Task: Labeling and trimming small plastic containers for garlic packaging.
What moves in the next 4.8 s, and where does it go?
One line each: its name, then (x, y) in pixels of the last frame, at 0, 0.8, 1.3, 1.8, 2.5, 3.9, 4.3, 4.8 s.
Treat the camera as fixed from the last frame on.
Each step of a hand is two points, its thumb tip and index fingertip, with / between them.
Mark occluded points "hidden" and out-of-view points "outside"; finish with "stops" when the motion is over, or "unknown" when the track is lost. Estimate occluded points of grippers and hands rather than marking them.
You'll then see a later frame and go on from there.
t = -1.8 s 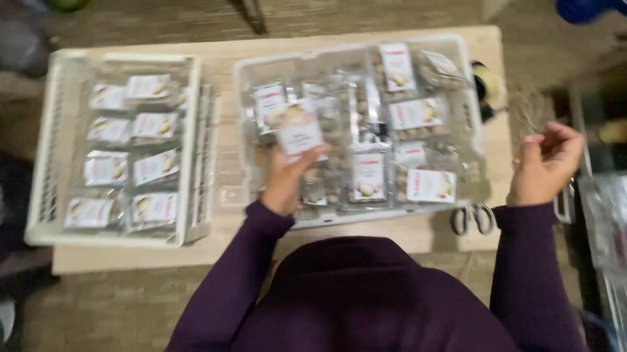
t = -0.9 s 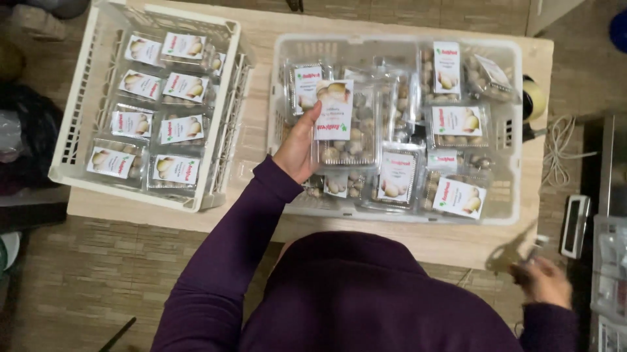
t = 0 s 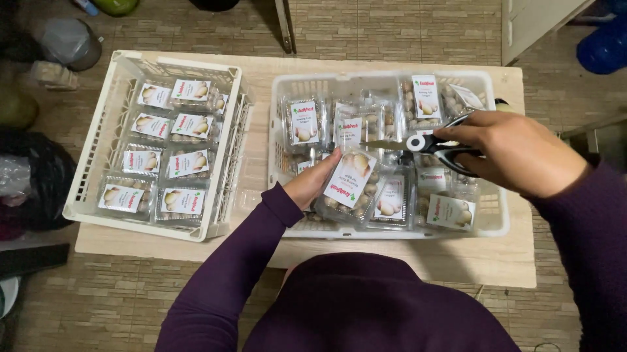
small clear labeled garlic container: (350, 184) (354, 170) (385, 183) (338, 245) (332, 199) (379, 215) stops
black and white scissors: (426, 146) (536, 224) (516, 232) (499, 239) stops
translucent white basket of garlic packs: (387, 154) (387, 154) (387, 154) (399, 151) (384, 110) (413, 123) stops
strip of clear tape: hidden hidden hidden hidden hidden hidden (513, 152) (520, 172)
left hand: (340, 150)/(362, 159) (357, 167)/(350, 146) (371, 178)/(362, 161) (326, 241)/(321, 228) (323, 190)/(322, 179) (501, 158)/(486, 145) (494, 156)/(493, 148) (501, 157)/(496, 148)
right hand: (461, 159)/(438, 129) (530, 230)/(545, 220) (512, 223)/(497, 220) (497, 210)/(463, 211) (485, 166)/(454, 178) (500, 142)/(496, 147) (516, 153)/(513, 155) (523, 191)/(520, 197)

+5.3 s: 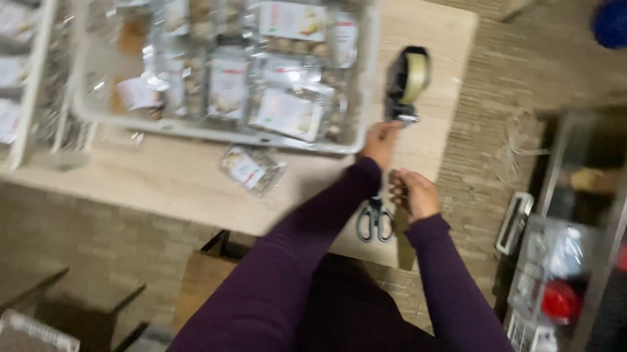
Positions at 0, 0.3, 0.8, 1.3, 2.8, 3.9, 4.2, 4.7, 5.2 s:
strip of clear tape: (400, 149) (417, 152) (408, 184) (261, 195) (232, 183) (243, 189) (240, 183) (242, 179) (241, 177)
left hand: (396, 127)/(398, 126) (422, 124)/(422, 127) (401, 174)/(403, 167) (254, 178)/(249, 175) (215, 162)/(218, 163) (227, 166)/(229, 162) (224, 160)/(228, 159) stops
right hand: (400, 170)/(397, 175) (406, 171)/(405, 173) (403, 202)/(404, 204) (273, 208)/(273, 211) (245, 204)/(249, 186) (256, 212)/(257, 213) (251, 209)/(252, 210) (250, 203)/(250, 206) (249, 199)/(248, 206)

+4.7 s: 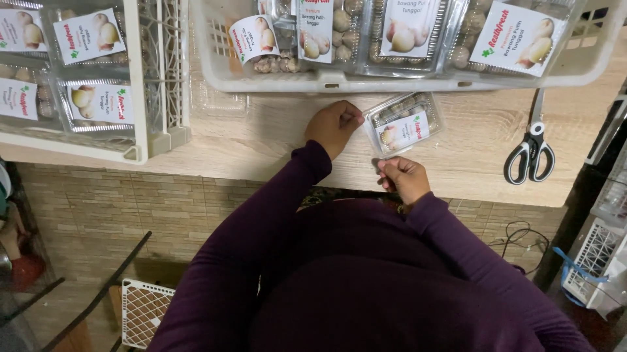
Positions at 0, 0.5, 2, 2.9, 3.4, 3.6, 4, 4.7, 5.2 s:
small clear labeled garlic container: (402, 123) (402, 123) (402, 123) (402, 123) (412, 126) (421, 126) (429, 127) (421, 123) (428, 123)
strip of clear tape: (372, 140) (372, 137) (374, 167) (379, 159) (391, 157) (401, 160) (406, 161) (422, 164) (405, 160)
left hand: (359, 119)/(360, 117) (359, 121)/(359, 118) (357, 146)/(357, 145) (359, 144)/(358, 144) (371, 141)/(370, 128) (396, 157)/(427, 135) (403, 167)/(427, 137) (400, 164)/(426, 133) (407, 144)/(435, 132)
right hand: (380, 165)/(379, 168) (380, 161)/(380, 168) (391, 183)/(392, 185) (398, 169)/(400, 172) (408, 164)/(414, 168) (410, 164)/(418, 168) (419, 166)/(421, 165) (437, 174)/(445, 165) (410, 163)/(405, 162)

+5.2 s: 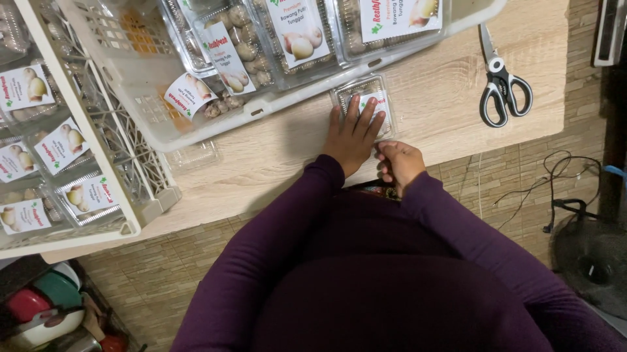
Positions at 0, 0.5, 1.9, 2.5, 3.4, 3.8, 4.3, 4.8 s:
black and white scissors: (500, 77) (500, 77) (500, 77) (493, 80) (413, 162) (413, 159) stops
strip of clear tape: (376, 146) (375, 146) (375, 150) (378, 147) (392, 141) stops
left hand: (370, 130)/(386, 111) (360, 136)/(381, 117) (365, 155)/(356, 157) (376, 150)/(373, 154) (390, 148)/(388, 151) (388, 144)/(389, 150) stops
right hand: (381, 147)/(377, 147) (383, 142)/(383, 147) (391, 142)/(391, 142) (490, 109)/(509, 80) (408, 172)/(409, 163) (409, 167)/(408, 161) (408, 164)/(407, 157) (410, 165)/(406, 156)

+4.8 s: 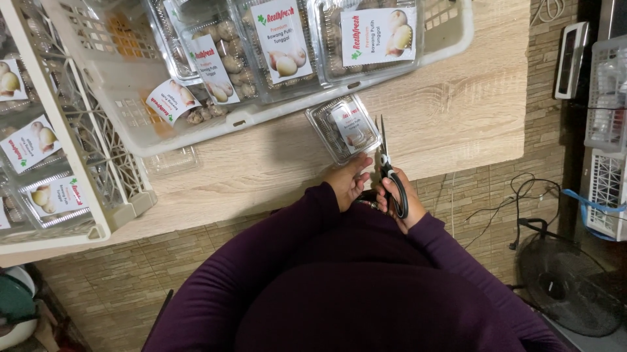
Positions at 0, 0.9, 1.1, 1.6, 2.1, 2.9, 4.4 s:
small clear labeled garlic container: (344, 129) (342, 128) (342, 128) (330, 134) (307, 143) (305, 142) (295, 142)
black and white scissors: (389, 170) (388, 166) (388, 166) (420, 150) (395, 128) (457, 100) (457, 100)
strip of clear tape: (369, 152) (367, 151) (368, 152) (339, 166) hidden hidden hidden
left hand: (366, 153)/(367, 159) (365, 153)/(366, 159) (363, 154)/(365, 160) (332, 164)/(331, 168) (274, 155)/(277, 151) (264, 137)/(264, 138) outside
right hand: (385, 179)/(382, 169) (383, 175)/(380, 167) (384, 174)/(381, 166) (407, 162)/(423, 147) (402, 148)/(402, 120) (490, 44)/(503, 30) (491, 23)/(483, 26)

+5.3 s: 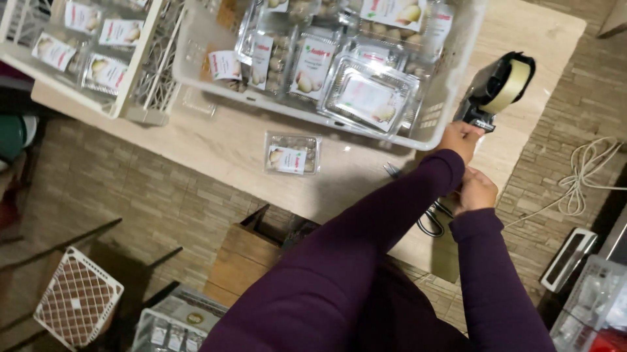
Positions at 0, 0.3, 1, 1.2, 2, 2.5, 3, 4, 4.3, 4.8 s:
strip of clear tape: (470, 152) (477, 150) (375, 173) (335, 161) (318, 150) (301, 138) (299, 126) (298, 132) (294, 118) (295, 118)
left hand: (481, 131)/(481, 131) (480, 126)/(479, 130) (373, 161)/(369, 153) (330, 151)/(324, 144) (319, 129)/(314, 127) (288, 123)/(288, 123) (281, 118)/(283, 113) (290, 112)/(291, 112) (279, 102)/(280, 99) (277, 105)/(275, 101)
right hand: (459, 168)/(458, 166) (467, 167)/(460, 166) (381, 186)/(381, 182) (339, 177)/(349, 163) (320, 171)/(319, 170) (310, 154)/(310, 154) (302, 131)/(319, 139) (308, 134)/(308, 134) (309, 123)/(309, 123) (312, 122)/(312, 123)

